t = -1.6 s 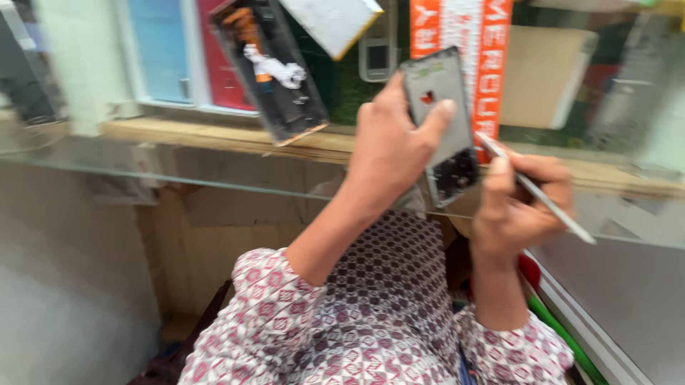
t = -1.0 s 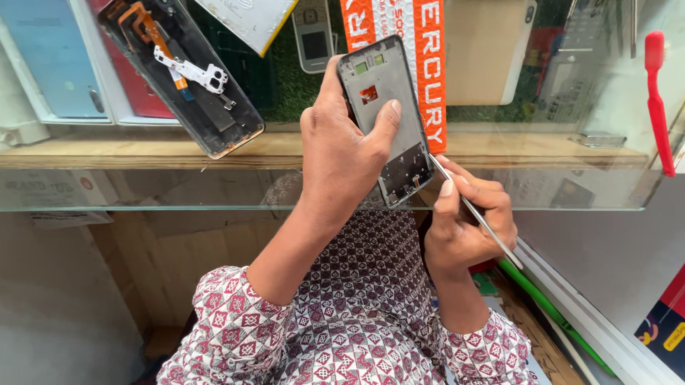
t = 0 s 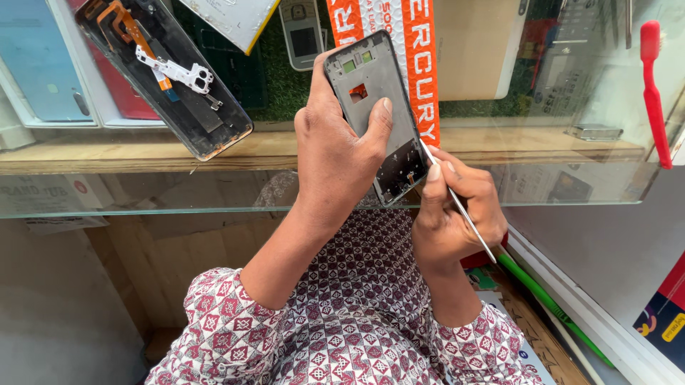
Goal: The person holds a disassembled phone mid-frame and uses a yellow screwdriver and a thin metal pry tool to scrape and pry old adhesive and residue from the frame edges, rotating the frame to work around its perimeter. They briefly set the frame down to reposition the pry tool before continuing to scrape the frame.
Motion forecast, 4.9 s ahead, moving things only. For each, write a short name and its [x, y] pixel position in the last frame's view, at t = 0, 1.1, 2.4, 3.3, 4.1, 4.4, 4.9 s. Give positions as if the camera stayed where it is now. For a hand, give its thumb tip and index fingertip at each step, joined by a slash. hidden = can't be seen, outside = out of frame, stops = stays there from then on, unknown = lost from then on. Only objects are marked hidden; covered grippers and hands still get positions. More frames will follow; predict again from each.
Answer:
thin metal pry tool: [458, 202] [441, 204] [440, 207] [441, 199] [442, 181] stops
right hand: [435, 163]/[444, 172] [423, 167]/[436, 172] [421, 170]/[431, 170] [419, 161]/[430, 165] [418, 145]/[430, 151] stops

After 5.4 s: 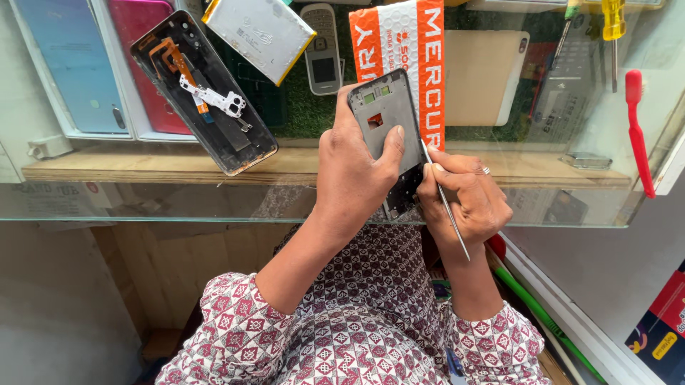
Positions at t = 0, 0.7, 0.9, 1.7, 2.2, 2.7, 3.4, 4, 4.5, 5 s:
thin metal pry tool: [445, 200] [446, 196] [445, 196] [437, 184] [442, 189] [443, 190] [443, 185] [440, 175] stops
right hand: [425, 165]/[436, 171] [425, 159]/[436, 170] [424, 160]/[435, 170] [419, 150]/[429, 158] [422, 150]/[431, 160] [423, 152]/[433, 162] [422, 143]/[433, 156] [422, 138]/[431, 151] [422, 137]/[434, 148] [421, 135]/[433, 143]

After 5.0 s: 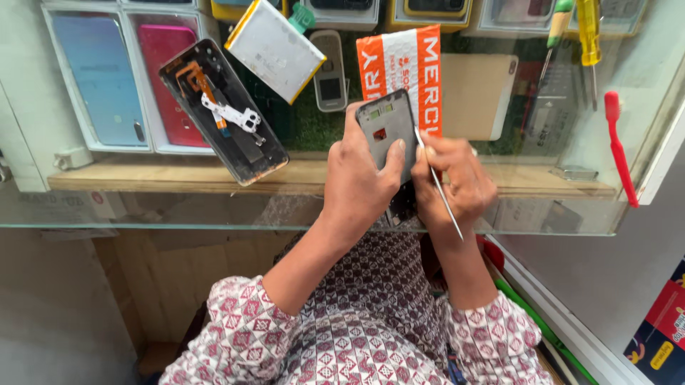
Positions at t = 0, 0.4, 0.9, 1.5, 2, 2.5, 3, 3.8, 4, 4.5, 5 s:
thin metal pry tool: [438, 184] [436, 173] [436, 170] [433, 158] [433, 165] [433, 147] [440, 141] [435, 146] [434, 139] [435, 146] [432, 146]
right hand: [420, 149]/[431, 157] [415, 140]/[428, 151] [415, 137]/[428, 147] [414, 127]/[426, 137] [414, 125]/[425, 137] [411, 116]/[423, 126] [413, 104]/[423, 117] [409, 109]/[418, 117] stops

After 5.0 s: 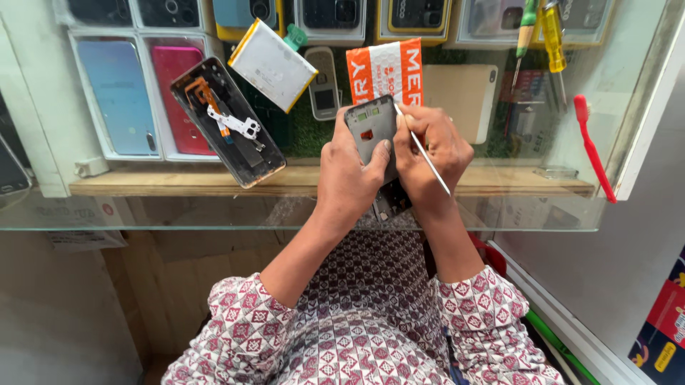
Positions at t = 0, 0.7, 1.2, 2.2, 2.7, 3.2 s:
grey phone mid-frame: [380, 156] [380, 154] [379, 152] [367, 187] stops
thin metal pry tool: [423, 151] [425, 147] [426, 141] [433, 179] stops
left hand: [386, 141]/[364, 107] [386, 140]/[364, 106] [383, 138]/[363, 105] [373, 157]/[378, 155] stops
right hand: [399, 115]/[408, 123] [400, 112]/[408, 121] [399, 107]/[407, 114] [403, 149]/[415, 150] stops

